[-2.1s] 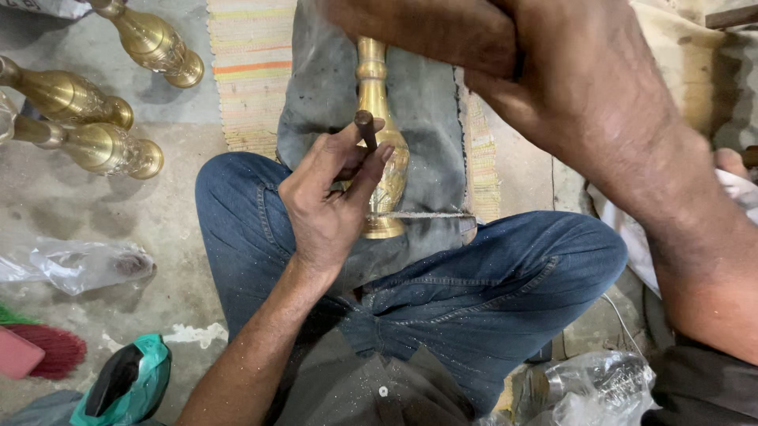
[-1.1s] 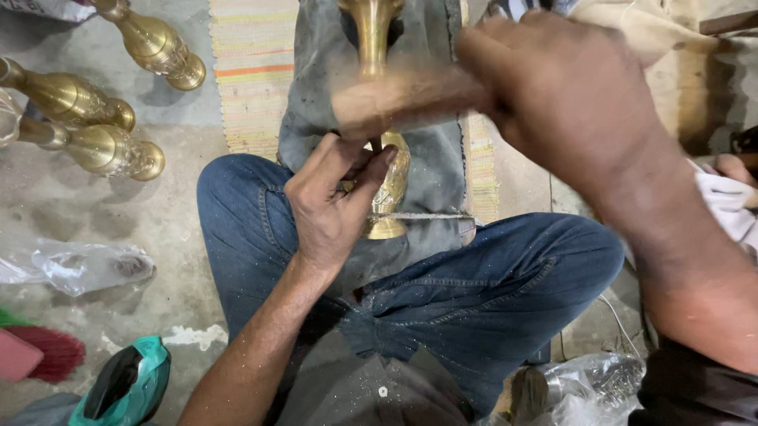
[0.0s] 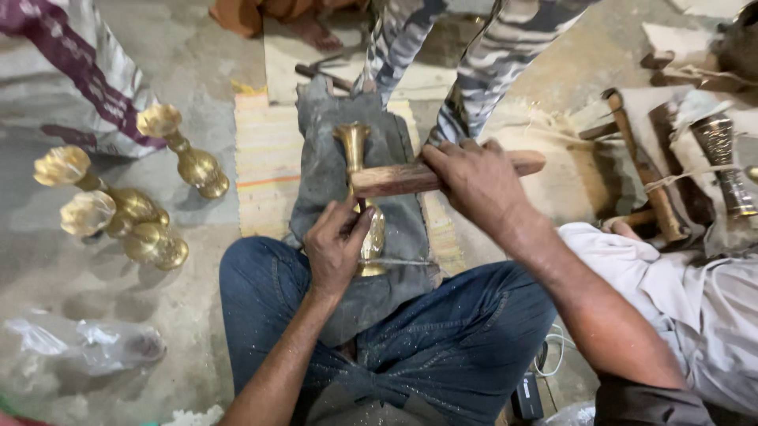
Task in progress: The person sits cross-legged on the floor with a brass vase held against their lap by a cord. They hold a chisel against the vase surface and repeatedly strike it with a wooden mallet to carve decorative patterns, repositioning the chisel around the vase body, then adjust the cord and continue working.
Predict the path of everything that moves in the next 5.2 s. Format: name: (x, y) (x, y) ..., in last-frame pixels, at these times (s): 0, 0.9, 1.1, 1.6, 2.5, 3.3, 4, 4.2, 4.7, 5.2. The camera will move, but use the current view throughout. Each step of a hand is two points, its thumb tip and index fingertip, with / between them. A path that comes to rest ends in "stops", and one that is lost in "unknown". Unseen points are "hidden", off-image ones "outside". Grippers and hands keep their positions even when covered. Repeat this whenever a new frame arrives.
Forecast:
metal chisel: (361, 207) (375, 328) (371, 330) (378, 408) hidden (261, 316) (326, 251) (330, 243) (374, 190) (368, 192)
wooden mallet stick: (444, 173) (415, 347) (413, 353) (408, 352) (398, 355) (422, 241) (393, 233) (399, 236) (425, 214) (408, 161)
left hand: (374, 204)/(360, 184) (380, 338)/(397, 340) (373, 335)/(384, 357) (390, 419)/(404, 415) (349, 308)/(344, 327) (274, 303)/(262, 291) (339, 246)/(337, 230) (341, 243)/(339, 230) (381, 202)/(370, 187) (377, 204)/(370, 190)
right hand: (434, 178)/(434, 156) (420, 380)/(418, 356) (411, 380)/(418, 364) (415, 386)/(409, 352) (405, 385)/(416, 361) (403, 250)/(407, 225) (359, 259)/(400, 223) (363, 262)/(401, 233) (409, 225)/(419, 213) (412, 176)/(404, 150)

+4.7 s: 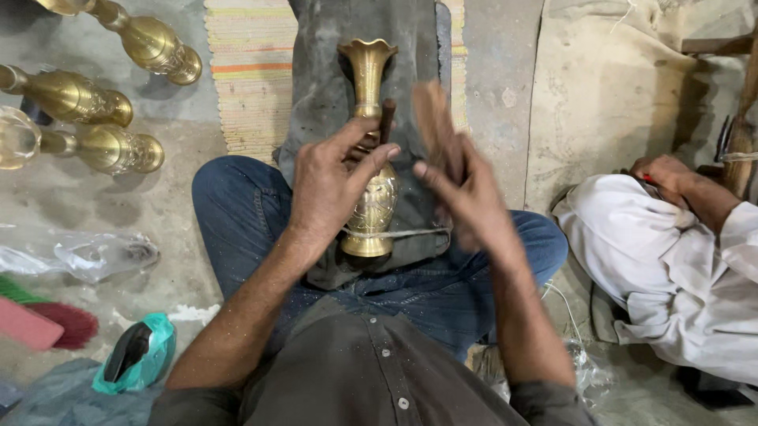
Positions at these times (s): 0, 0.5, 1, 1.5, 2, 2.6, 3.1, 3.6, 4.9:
wooden mallet stick: (444, 156) (438, 79) (455, 53) (434, 82) (442, 93) (477, 55) (471, 66) (453, 100) (475, 55)
right hand: (421, 172)/(438, 148) (439, 102)/(436, 63) (433, 89)/(453, 78) (433, 103)/(434, 77) (441, 110)/(446, 83) (443, 82)/(468, 81) (456, 112)/(465, 115) (453, 118)/(457, 90) (459, 101)/(456, 96)

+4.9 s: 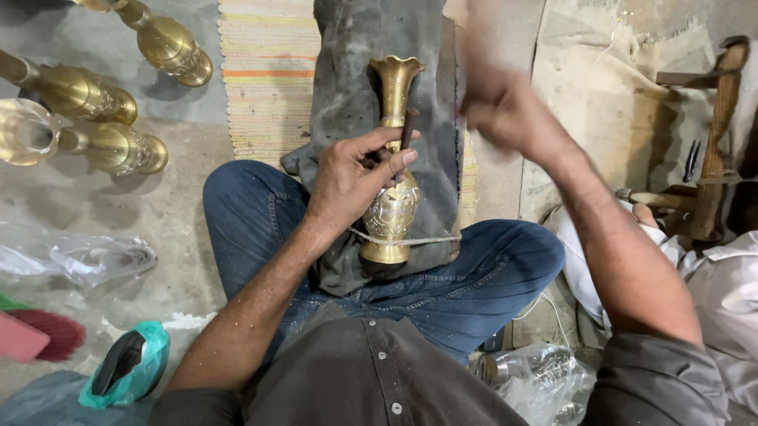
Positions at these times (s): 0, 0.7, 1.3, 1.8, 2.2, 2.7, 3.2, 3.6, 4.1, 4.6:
metal chisel: (405, 142) (406, 143) (408, 144) (407, 144) (407, 146) (406, 148) (399, 150) (390, 144) (379, 134) (381, 138)
wooden mallet stick: (486, 73) (473, 91) (468, 85) (470, 104) (468, 107) (468, 86) (465, 109) (453, 110) (440, 93) (436, 88)
left hand: (411, 160)/(412, 135) (410, 162)/(415, 137) (410, 162)/(417, 141) (411, 162)/(420, 139) (411, 165)/(422, 142) (407, 165)/(419, 144) (403, 166)/(417, 144) (394, 157)/(407, 135) (394, 155)/(389, 129) (389, 154)/(385, 125)
right hand: (469, 116)/(466, 110) (477, 106)/(483, 82) (464, 124)/(475, 117) (478, 122)/(486, 102) (473, 123)/(486, 110) (460, 132)/(473, 125) (463, 123)/(474, 104) (458, 129)/(466, 102) (444, 116)/(437, 79) (437, 104)/(436, 81)

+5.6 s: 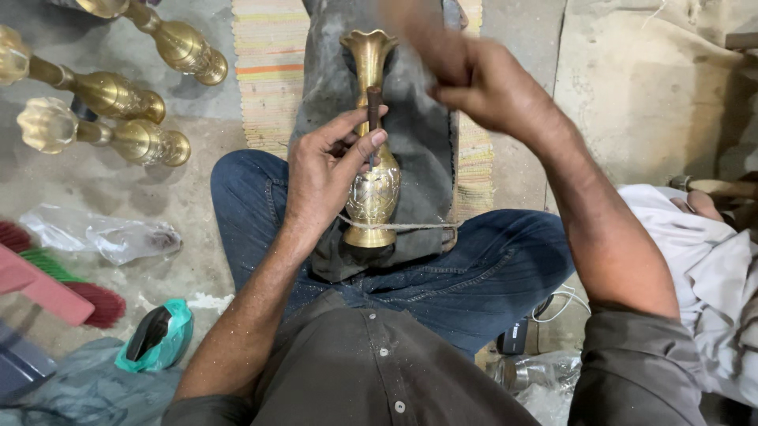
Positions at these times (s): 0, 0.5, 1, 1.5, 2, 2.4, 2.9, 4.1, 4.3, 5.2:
metal chisel: (373, 123) (374, 125) (371, 124) (322, 133) (336, 145) (383, 157) (388, 149) (388, 155) (388, 155) (395, 150)
wooden mallet stick: (445, 53) (440, 79) (480, 28) (471, 47) (413, 169) (450, 147) (467, 144) (484, 155) (487, 157) (481, 142)
left hand: (381, 140)/(379, 111) (382, 140)/(375, 111) (380, 143)/(377, 114) (339, 133)/(337, 110) (348, 170)/(345, 143) (385, 177)/(387, 145) (388, 173)/(387, 145) (390, 174)/(392, 144) stops
right hand: (433, 98)/(446, 74) (451, 94)/(449, 65) (464, 40)/(471, 38) (444, 70)/(466, 32) (375, 193)/(398, 144) (426, 171)/(455, 151) (473, 166)/(485, 139) (493, 167)/(504, 154) (488, 163)/(502, 149) (485, 162)/(500, 141)

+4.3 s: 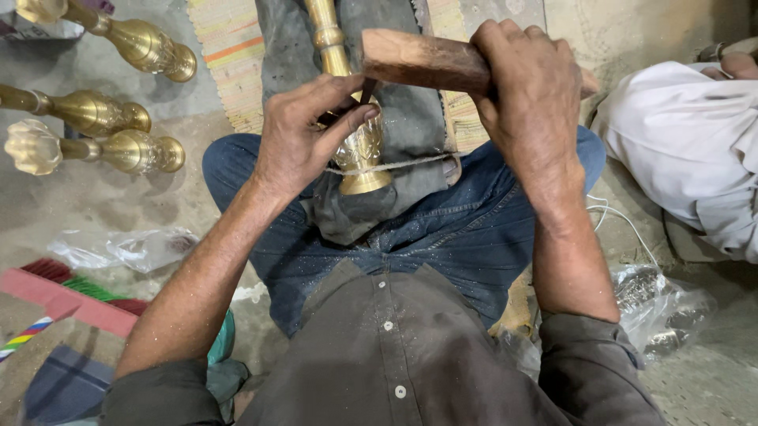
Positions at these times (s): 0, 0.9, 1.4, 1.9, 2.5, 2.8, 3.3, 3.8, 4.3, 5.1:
wooden mallet stick: (471, 67) (462, 54) (473, 41) (460, 65) (451, 52) (450, 58) (478, 36) (457, 34) (462, 57) (460, 57)
right hand: (474, 76)/(484, 52) (472, 77)/(481, 45) (478, 79)/(486, 54) (462, 78)/(471, 48) (470, 74)/(478, 43) (465, 73)/(479, 51) (459, 66)/(495, 58) (468, 72)/(475, 34) (466, 67)/(478, 45) (460, 68)/(474, 41)

